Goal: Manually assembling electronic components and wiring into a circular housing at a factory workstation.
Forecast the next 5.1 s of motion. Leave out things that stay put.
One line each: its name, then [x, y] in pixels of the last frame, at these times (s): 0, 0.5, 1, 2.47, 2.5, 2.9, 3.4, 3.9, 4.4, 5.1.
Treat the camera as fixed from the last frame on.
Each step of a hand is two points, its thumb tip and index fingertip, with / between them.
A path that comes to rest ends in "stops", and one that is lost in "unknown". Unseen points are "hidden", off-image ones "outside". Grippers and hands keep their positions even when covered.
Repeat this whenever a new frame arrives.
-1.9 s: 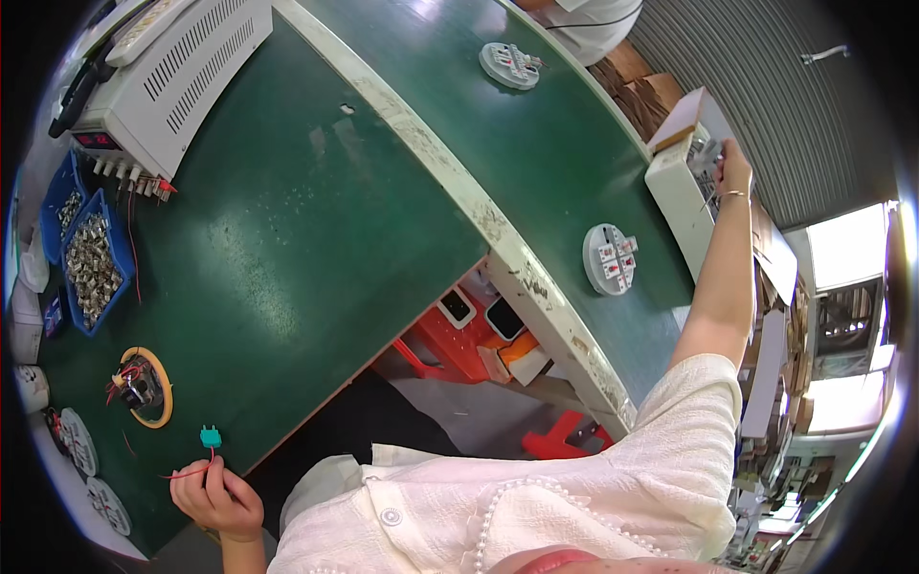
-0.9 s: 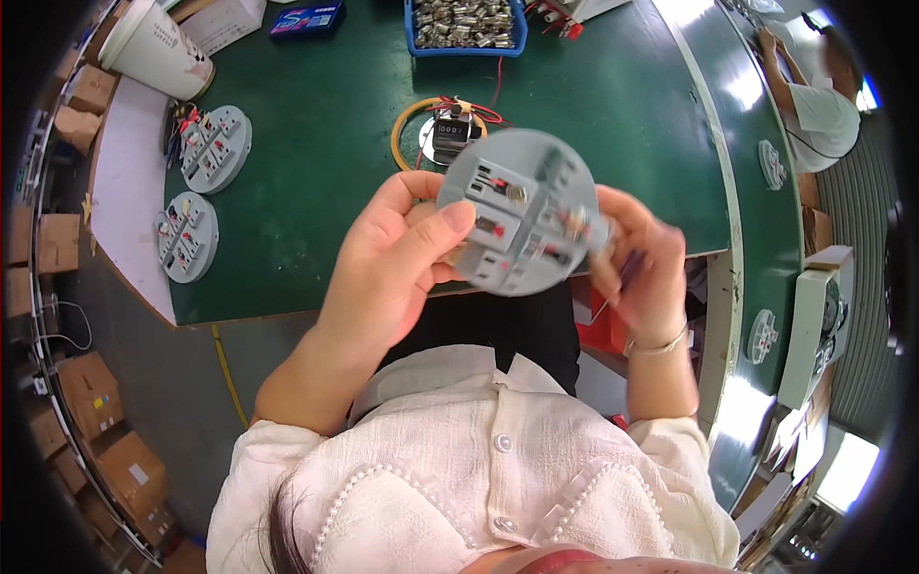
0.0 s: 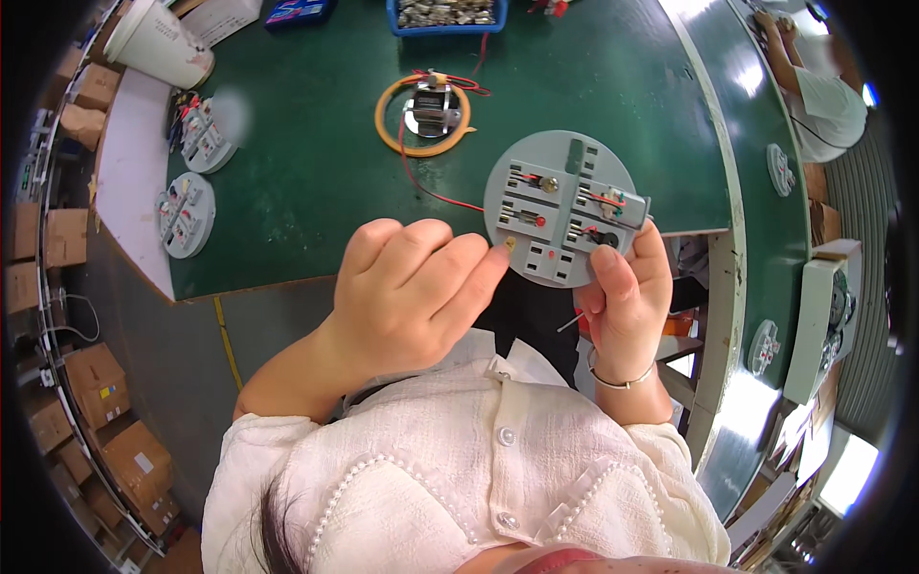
round gray socket housing: [560, 208] [587, 220] [584, 227] [529, 222] [528, 222] [530, 222] [527, 216] [534, 212] [530, 203] [527, 203]
green test plug with red wire: hidden [513, 198] [513, 198] [560, 213] [559, 213] [552, 210] [562, 233] [551, 248] [549, 242] [574, 195]
small yellowish tape piece: [508, 244] [89, 177] [96, 188] stops
left hand: [470, 264]/[497, 256] [90, 188]/[85, 188] [102, 203]/[86, 195] [510, 261]/[509, 180] [512, 269]/[515, 186] [525, 281]/[518, 180] [529, 276]/[517, 164] [526, 272]/[536, 181] [519, 259]/[531, 195] [522, 259]/[521, 180]
right hand: [599, 245]/[603, 218] [636, 239]/[617, 215] [635, 243]/[616, 218] [565, 223]/[565, 201] [565, 223]/[563, 201] [553, 228]/[551, 199] [555, 227]/[550, 199] [559, 264]/[556, 239] [557, 257]/[552, 233] [585, 213]/[582, 184]

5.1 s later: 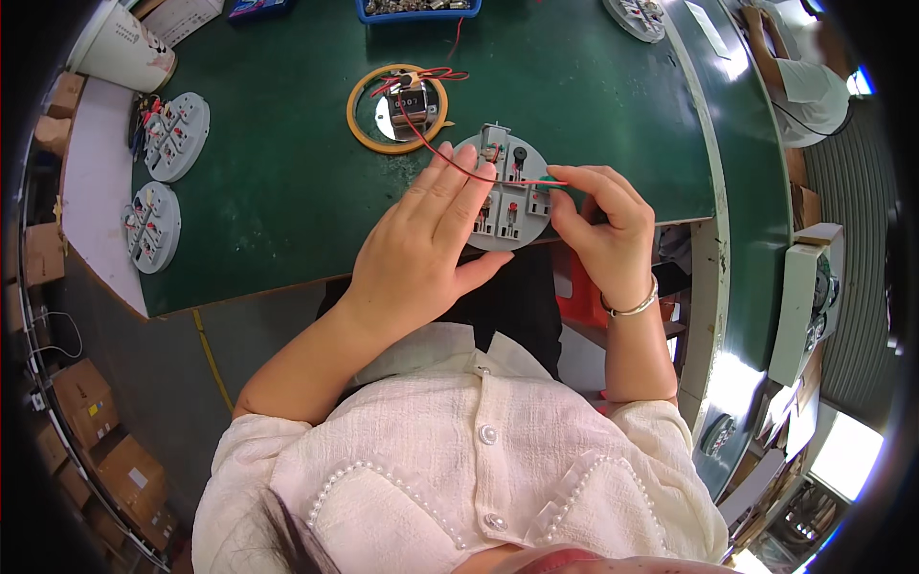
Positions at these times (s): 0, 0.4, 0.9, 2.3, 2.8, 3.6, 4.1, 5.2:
round gray socket housing: [498, 191] [500, 189] [496, 190] [748, 191] hidden hidden [802, 314] [802, 314]
green test plug with red wire: [549, 181] [558, 182] [542, 205] [485, 214] stops
strip of wrapped bandages: [708, 30] [708, 30] [708, 30] [708, 30] [755, 74] [804, 51] [367, 390] [254, 130]
left hand: [495, 250]/[491, 167] [494, 251]/[489, 174] [498, 252]/[484, 179] [387, 206]/[340, 123] [384, 215]/[341, 147] [400, 211]/[343, 140] [398, 280]/[385, 255] [267, 59]/[258, 87]
right hand: [561, 199]/[556, 169] [567, 198]/[563, 169] [560, 221]/[554, 196] [749, 193]/[759, 196] [728, 114]/[736, 112] [736, 90]/[736, 79] [497, 240]/[487, 217] [571, 33]/[551, 56]

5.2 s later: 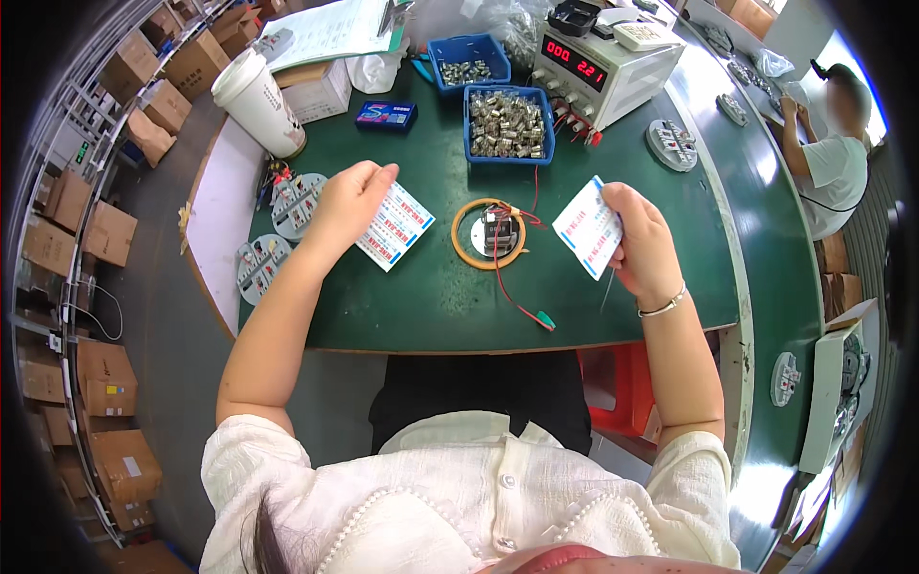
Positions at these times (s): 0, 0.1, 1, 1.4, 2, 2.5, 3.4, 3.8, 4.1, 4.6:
thin screwdriver: [612, 280] [606, 274] [607, 260] [604, 259] [604, 261] [601, 269] [595, 235] [591, 219] hidden hidden
single wrapped bandage: hidden hidden hidden hidden hidden hidden [495, 163] [460, 139] hidden hidden
adhesive bandage: [589, 230] [581, 214] [597, 194] [588, 190] [582, 190] [568, 214] [510, 202] [557, 159] [532, 175] [531, 172]
blue bin with a few small bulbs: [468, 63] [468, 63] [468, 63] [462, 61] [446, 36] [369, 172] [379, 169] stops
left hand: [394, 169]/[382, 189] [399, 166]/[383, 179] [427, 64]/[409, 60] [425, 65]/[405, 59] [404, 46]/[394, 55] [330, 186]/[310, 176] [503, 137]/[499, 153] [441, 130]/[437, 146] [509, 168]/[504, 173] [514, 152]/[519, 169]
right hand: [615, 181]/[601, 200] [603, 173]/[590, 193] [607, 167]/[602, 184] [602, 167]/[595, 182] [598, 168]/[591, 182] [583, 180]/[572, 195] [531, 155]/[524, 178] [586, 134]/[583, 153] [554, 151]/[546, 166] [569, 155]/[562, 168]

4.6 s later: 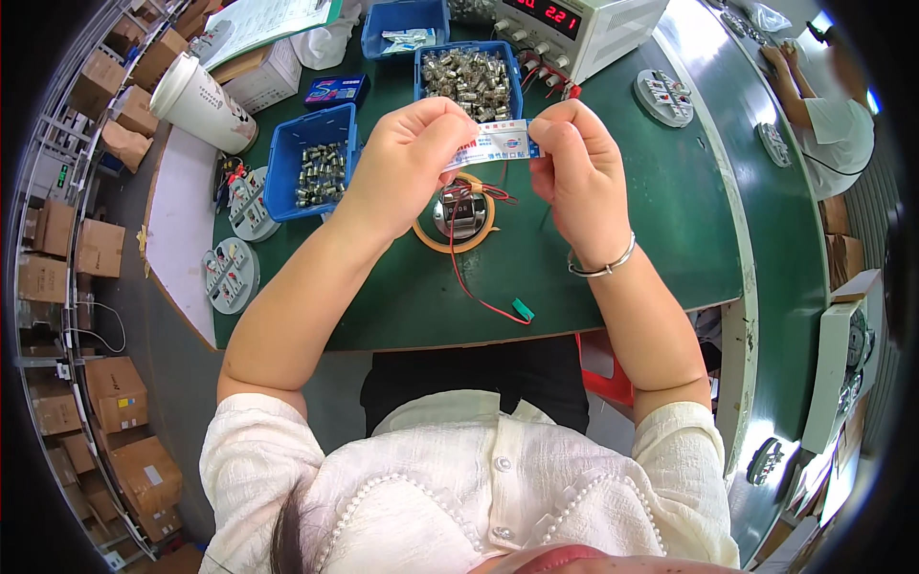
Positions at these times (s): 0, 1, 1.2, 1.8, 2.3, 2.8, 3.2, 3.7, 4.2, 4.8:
thin screwdriver: hidden [561, 222] [562, 213] [565, 201] [564, 205] [566, 202] [570, 206] [570, 199] [567, 202] [554, 219]
adhesive bandage: [491, 143] [500, 130] [522, 113] [518, 108] [527, 127] [524, 100] [530, 110] [532, 119] [545, 105] [512, 126]
blue and white bandage wrapper: [491, 143] [502, 153] [504, 132] [407, 38] hidden hidden hidden hidden hidden hidden
left hand: [468, 122]/[475, 141] [498, 136]/[497, 151] [494, 121]/[483, 150] [413, 11]/[382, 19] [512, 106]/[514, 119] [442, 12]/[433, 22] [448, 11]/[429, 11] [519, 134]/[524, 123] [404, 12]/[404, 2] [506, 137]/[506, 126]
right hand: [537, 119]/[530, 136] [523, 119]/[522, 141] [549, 103]/[530, 120] [552, 97]/[530, 90] [537, 125]/[525, 92] [545, 109]/[537, 83] [548, 112]/[541, 85] [542, 111]/[522, 122] [566, 91]/[552, 110] [527, 126]/[515, 152]

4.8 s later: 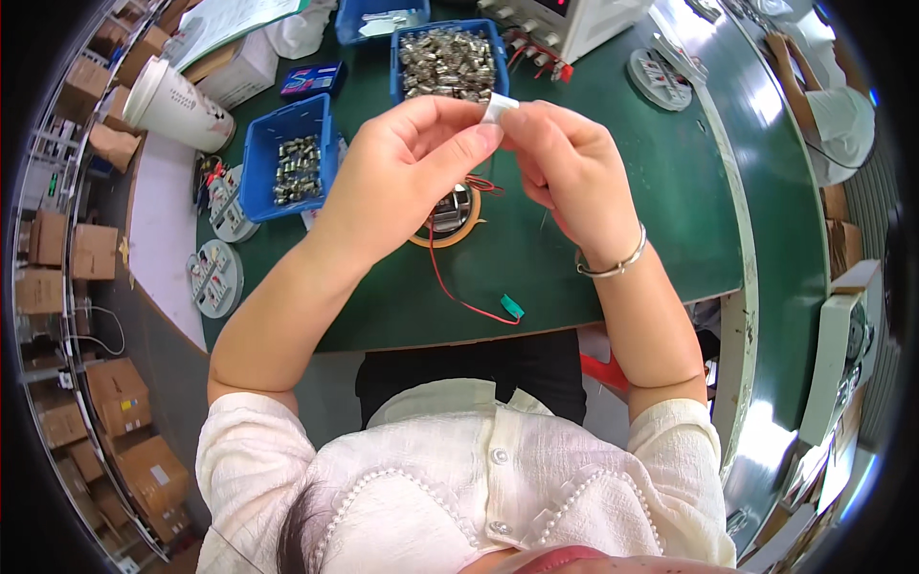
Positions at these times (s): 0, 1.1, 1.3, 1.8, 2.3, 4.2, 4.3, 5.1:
adhesive bandage: [498, 110] [441, 175] [439, 181] [444, 178] [459, 175] [471, 231] stops
left hand: [491, 124]/[491, 110] [413, 191]/[421, 192] [414, 203]/[421, 199] [417, 200]/[427, 200] [426, 183]/[446, 172] [440, 194]/[467, 203] [443, 195]/[469, 201] [450, 200]/[474, 206]
right hand: [515, 110]/[502, 139] [497, 209]/[437, 149] [490, 205]/[430, 164] [478, 199]/[425, 155] [481, 190]/[450, 151] [470, 258]/[455, 234] [471, 252]/[455, 233] [466, 291]/[453, 244]

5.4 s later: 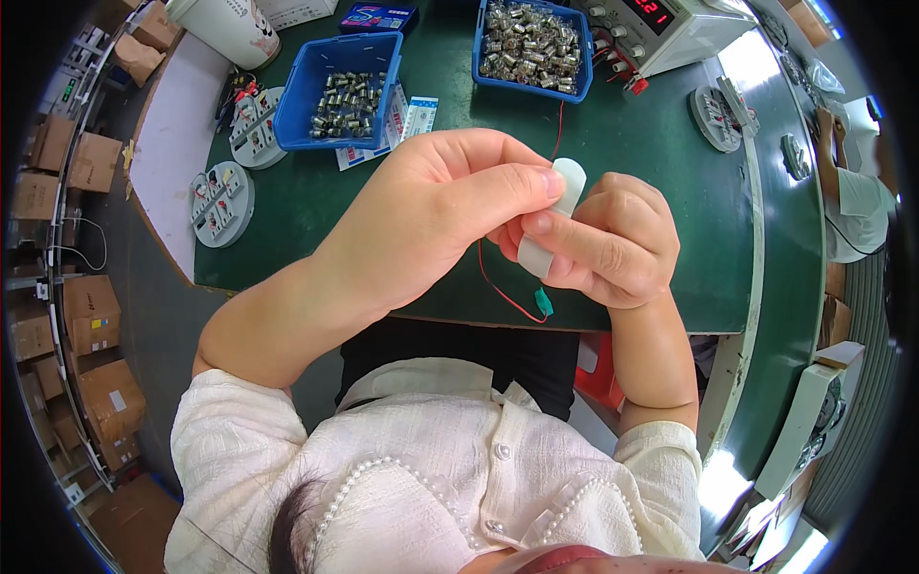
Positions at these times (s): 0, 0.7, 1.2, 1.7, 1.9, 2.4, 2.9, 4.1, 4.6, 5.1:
adhesive bandage: [550, 217] [569, 244] [585, 233] [559, 209] [551, 202] [544, 186] [547, 212] [579, 137] [562, 114] [568, 103]
left hand: [550, 175]/[562, 194] [550, 221]/[579, 200] [532, 232]/[592, 183] [501, 206]/[576, 204] [510, 216]/[571, 202] [526, 193]/[554, 167] [540, 198]/[552, 180] [433, 172]/[411, 157] [404, 161]/[403, 153] [405, 160]/[408, 151]
right hand: [525, 279]/[530, 222] [552, 231]/[552, 217] [567, 236]/[567, 209] [553, 224]/[549, 195] [547, 213]/[540, 180] [544, 206]/[545, 188] [527, 235]/[535, 204] [572, 150]/[574, 113] [549, 162]/[559, 100] [549, 163]/[562, 92]

